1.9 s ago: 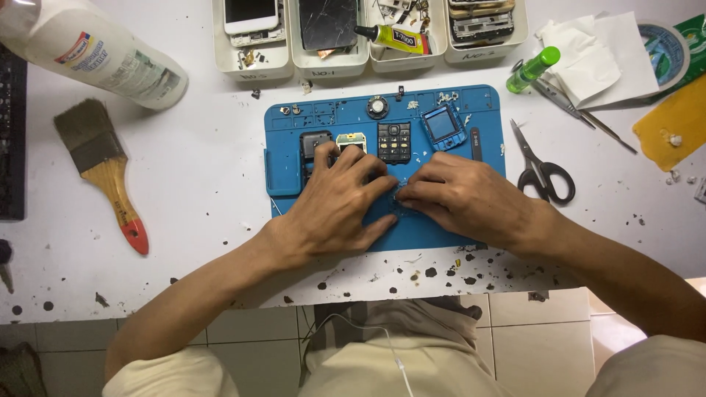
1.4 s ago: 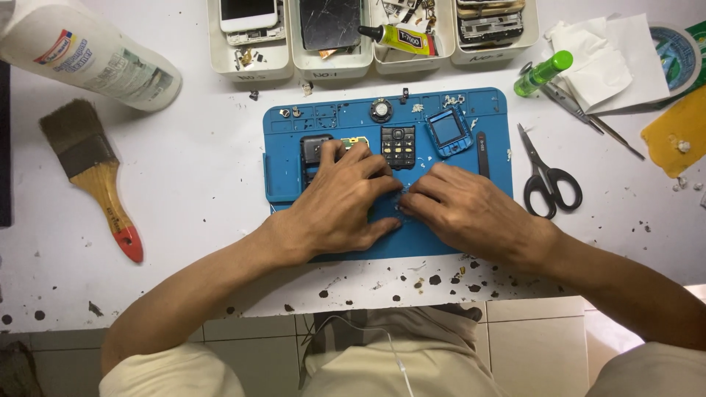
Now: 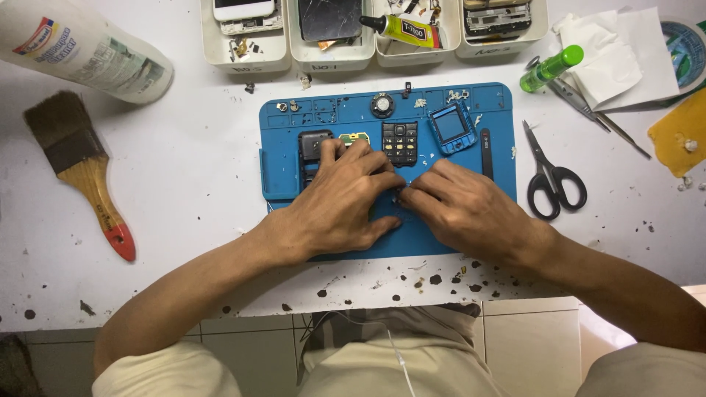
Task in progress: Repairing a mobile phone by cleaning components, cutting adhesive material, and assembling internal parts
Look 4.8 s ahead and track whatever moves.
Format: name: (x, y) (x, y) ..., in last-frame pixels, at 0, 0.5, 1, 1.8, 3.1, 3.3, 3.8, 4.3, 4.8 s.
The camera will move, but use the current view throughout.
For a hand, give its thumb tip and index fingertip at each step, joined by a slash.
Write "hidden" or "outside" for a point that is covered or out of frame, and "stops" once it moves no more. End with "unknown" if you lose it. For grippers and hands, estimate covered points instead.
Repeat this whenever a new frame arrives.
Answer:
right hand: (410, 195)/(411, 202) (409, 196)/(405, 201) (413, 209)/(411, 214) (406, 199)/(402, 201) (415, 195)/(406, 198) (415, 205)/(411, 208) (415, 214)/(416, 214) stops

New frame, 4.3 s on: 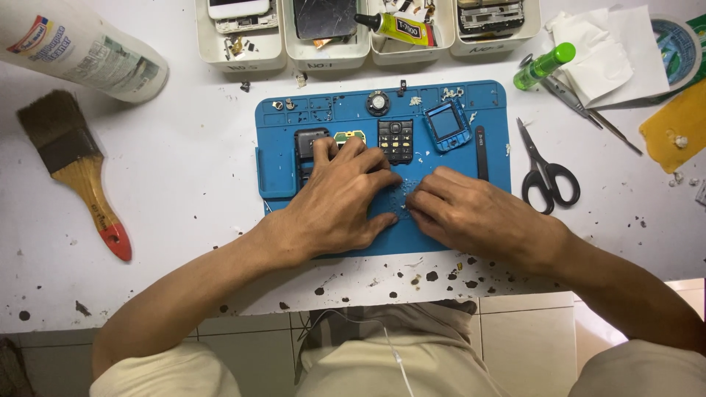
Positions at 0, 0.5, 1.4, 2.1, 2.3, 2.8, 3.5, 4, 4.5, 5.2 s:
small white tissue wad: hidden hidden hidden (402, 192) (413, 184) (444, 163) (455, 169) (446, 171) (422, 193) (404, 190)
right hand: (412, 210)/(415, 210) (410, 213)/(414, 211) (411, 212)/(415, 214) (407, 197)/(412, 195) (409, 211)/(414, 208) (460, 166)/(447, 156) (464, 166)/(451, 164) (456, 172)/(441, 162) (429, 194)/(415, 181) (414, 204)/(405, 198)

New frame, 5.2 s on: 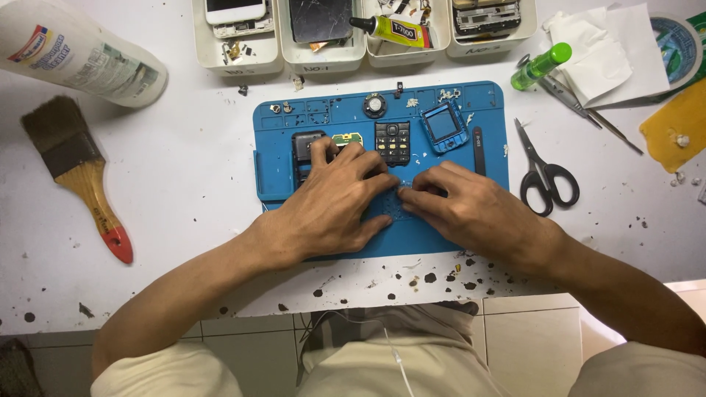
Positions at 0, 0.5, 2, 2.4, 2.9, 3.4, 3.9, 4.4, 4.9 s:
left hand: (385, 219)/(390, 186) (386, 219)/(391, 186) (387, 220)/(392, 186) (386, 220)/(392, 187) (386, 219)/(391, 186) (385, 220)/(391, 187) (381, 219)/(392, 170) stops
right hand: (411, 206)/(401, 199) (412, 202)/(401, 202) (413, 194)/(407, 199) (408, 196)/(405, 201) (409, 201)/(403, 208) (415, 202)/(405, 210) (406, 198)/(395, 186) (400, 199)/(389, 184) (393, 199)/(381, 184)

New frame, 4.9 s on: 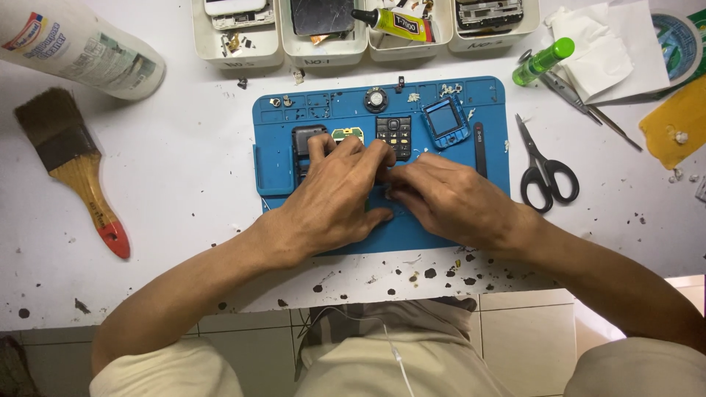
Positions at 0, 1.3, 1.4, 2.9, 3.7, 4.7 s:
left hand: (383, 215)/(392, 166) (384, 216)/(390, 170) (383, 216)/(390, 171) (388, 217)/(390, 178) (385, 217)/(395, 180) (391, 195)/(391, 177)
right hand: (394, 195)/(383, 180) (396, 204)/(387, 197) (393, 198)/(386, 190) (411, 208)/(405, 199) (435, 202)/(426, 200) (486, 157)/(483, 138)

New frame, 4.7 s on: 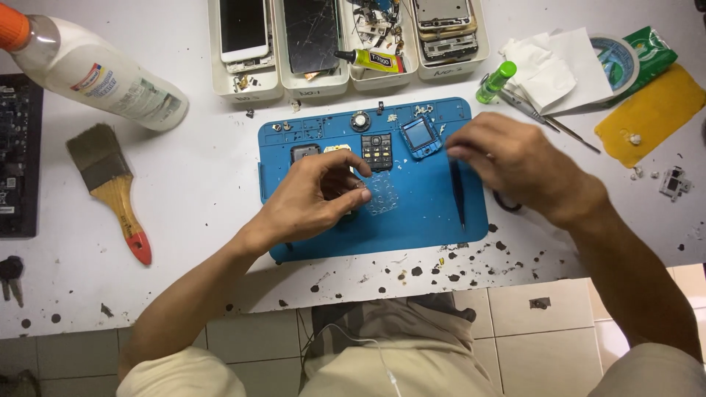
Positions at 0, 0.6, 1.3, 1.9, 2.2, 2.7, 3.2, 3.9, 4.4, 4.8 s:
white tissue sheets: (554, 72) (554, 72) (613, 34) (392, 100) (327, 104) (367, 114) (387, 151) (385, 151) (391, 160) (382, 163)
black-handled scissors: (506, 201) (506, 201) (506, 201) (506, 201) (506, 177) (549, 181) (498, 177) (487, 171) (481, 176) (468, 176)
left hand: (370, 195)/(370, 180) (380, 198)/(374, 175) (410, 176)/(406, 109) (389, 137)/(393, 90) (339, 134)/(331, 94) (380, 152)/(367, 106) (393, 167)/(393, 111) (393, 169)/(394, 115) (396, 175)/(401, 123) (395, 176)/(400, 128)
right hand: (453, 161)/(449, 145) (591, 122)/(586, 107) (647, 29)/(649, 9) (522, 141)/(540, 98) (504, 201)/(512, 157) (559, 203)/(529, 169) (521, 239)/(471, 170) (509, 229)/(457, 159) (508, 240)/(457, 169) (492, 231)/(453, 173)

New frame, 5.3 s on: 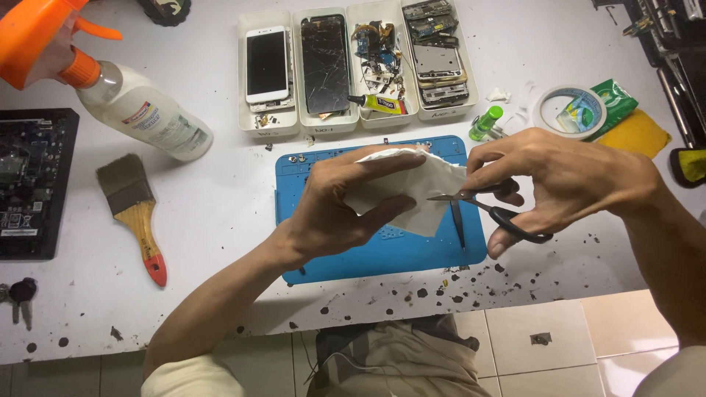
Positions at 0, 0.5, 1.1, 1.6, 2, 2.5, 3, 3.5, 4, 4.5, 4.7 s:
white tissue sheets: (406, 190) (399, 188) (404, 194) (399, 184) (398, 196) (401, 200) (402, 206) (407, 206) (412, 202) (412, 217) (413, 216)
black-handled scissors: (477, 201) (466, 193) (472, 201) (468, 192) (483, 199) (467, 199) (464, 204) (465, 208) (455, 249) (436, 249) (431, 247)
left hand: (412, 202)/(418, 158) (409, 199)/(414, 157) (413, 204)/(420, 159) (408, 211)/(420, 182) (413, 211)/(423, 176) (419, 214)/(430, 184) (421, 218)/(433, 190) (423, 227)/(435, 190) (419, 219)/(430, 167) (420, 229)/(433, 173) (422, 227)/(434, 170)
right hand: (498, 260)/(467, 207) (481, 240)/(455, 202) (489, 255)/(469, 207) (485, 240)/(451, 201) (502, 254)/(454, 199) (477, 245)/(452, 209) (469, 252)/(459, 218) (460, 251)/(462, 218) (440, 289)/(428, 231) (415, 281)/(411, 233) (413, 274)/(411, 240)

